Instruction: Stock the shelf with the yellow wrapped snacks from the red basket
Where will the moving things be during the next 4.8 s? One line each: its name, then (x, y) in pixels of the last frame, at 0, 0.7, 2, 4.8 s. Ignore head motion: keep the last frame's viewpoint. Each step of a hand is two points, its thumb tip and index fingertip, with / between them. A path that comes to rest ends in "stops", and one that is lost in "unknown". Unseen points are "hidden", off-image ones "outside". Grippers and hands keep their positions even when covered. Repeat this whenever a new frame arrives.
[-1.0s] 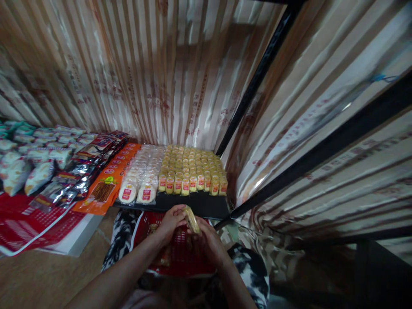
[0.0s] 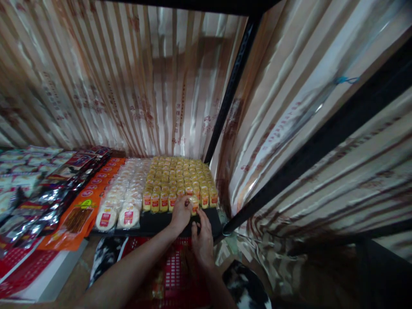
left hand: (190, 205)/(193, 202) (193, 201)/(195, 194) (193, 206)/(198, 206) (148, 267)/(156, 252)

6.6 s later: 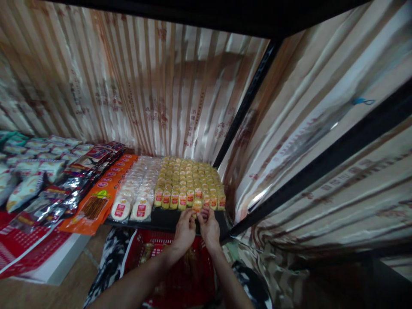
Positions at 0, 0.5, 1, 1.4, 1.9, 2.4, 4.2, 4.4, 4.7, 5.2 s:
yellow wrapped snack: hidden hidden hidden hidden hidden hidden (151, 265) (152, 264) (153, 264) (162, 258)
left hand: (191, 221)/(197, 212) (195, 214)/(197, 206) (198, 215)/(202, 205) (196, 212)/(198, 202) (198, 213)/(198, 202) (196, 214)/(199, 203) (151, 250)/(149, 245) (150, 253)/(149, 246) (152, 253)/(151, 247) (156, 261)/(160, 256)

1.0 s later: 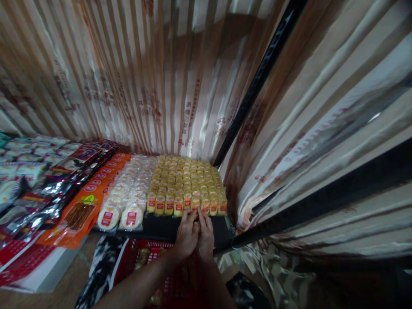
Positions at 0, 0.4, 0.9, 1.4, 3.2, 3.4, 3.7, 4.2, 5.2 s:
yellow wrapped snack: hidden hidden hidden hidden (145, 274) (145, 274) (146, 277) (154, 274) (181, 231)
left hand: (195, 224)/(199, 211) (193, 221)/(195, 208) (195, 221)/(196, 208) (193, 222)/(196, 209) (146, 257)/(144, 252) (144, 262)/(144, 254) (145, 263)/(144, 256) (147, 277)/(152, 270) (177, 239)/(178, 229)

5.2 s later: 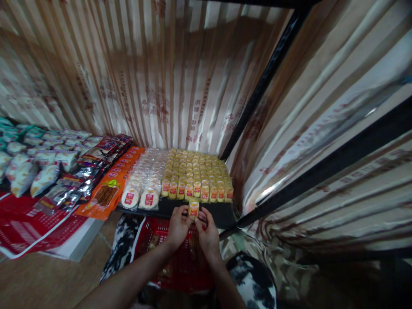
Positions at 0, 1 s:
yellow wrapped snack: (193, 211) (199, 194)
left hand: (189, 217)/(190, 210) (194, 201)/(196, 202)
right hand: (198, 218)/(201, 208) (204, 208)/(200, 200)

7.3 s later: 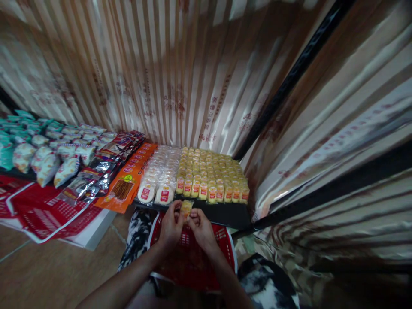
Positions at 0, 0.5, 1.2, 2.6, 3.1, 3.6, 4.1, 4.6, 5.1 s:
yellow wrapped snack: (185, 210) (182, 192) stops
yellow wrapped snack: hidden hidden hidden hidden hidden hidden (194, 222) (190, 194) (190, 192)
right hand: (189, 217)/(189, 215) (185, 198)/(186, 195) (185, 199)/(184, 192) unknown

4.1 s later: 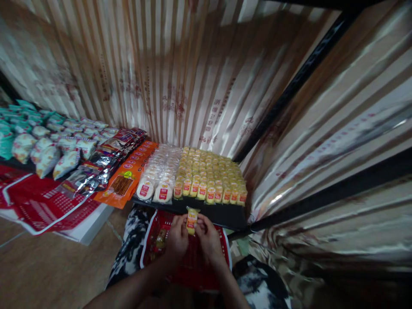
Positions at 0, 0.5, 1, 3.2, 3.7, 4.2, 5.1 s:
yellow wrapped snack: (191, 221) (188, 193) stops
yellow wrapped snack: hidden hidden hidden hidden hidden (180, 241) (208, 233)
left hand: (183, 224)/(188, 217) (181, 207)/(185, 193) (179, 208)/(187, 195) (177, 250)/(175, 249) unknown
right hand: (196, 224)/(195, 216) (192, 195)/(193, 190) (191, 194)/(193, 190) unknown

